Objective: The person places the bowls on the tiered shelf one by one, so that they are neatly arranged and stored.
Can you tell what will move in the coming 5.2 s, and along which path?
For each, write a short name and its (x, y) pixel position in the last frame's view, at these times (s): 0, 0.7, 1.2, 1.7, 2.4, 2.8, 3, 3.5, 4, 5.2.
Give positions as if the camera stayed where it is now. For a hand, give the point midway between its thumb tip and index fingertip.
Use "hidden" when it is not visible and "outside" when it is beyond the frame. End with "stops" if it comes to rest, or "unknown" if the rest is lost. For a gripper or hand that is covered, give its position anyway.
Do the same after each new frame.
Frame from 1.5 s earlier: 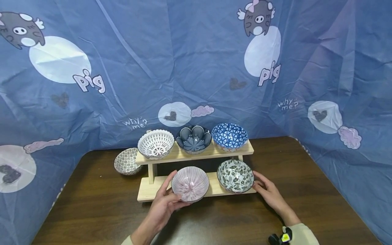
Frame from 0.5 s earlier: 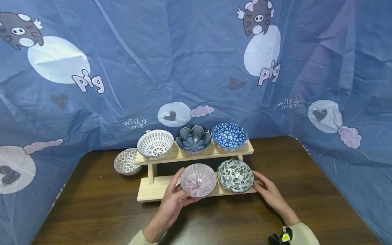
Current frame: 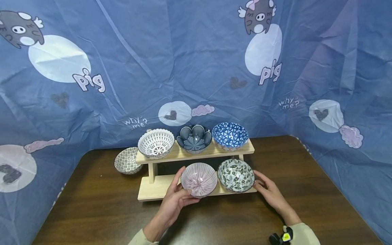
left hand: (186, 176) (173, 177) (157, 180) (132, 179) (118, 174) (116, 171) (116, 170) (118, 168) (120, 165) (121, 163)

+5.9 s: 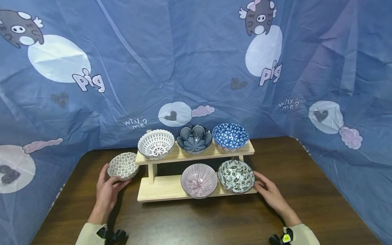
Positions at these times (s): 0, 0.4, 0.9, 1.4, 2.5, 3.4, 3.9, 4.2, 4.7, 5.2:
white bowl with gray checkered pattern: (124, 167) (122, 169) (120, 174) (120, 178) (133, 184) (150, 185) (157, 184) (159, 183) (161, 182) hidden
left hand: (115, 168) (113, 171) (111, 175) (111, 178) (123, 183) (140, 183) (145, 182) (148, 181) (149, 180) unknown

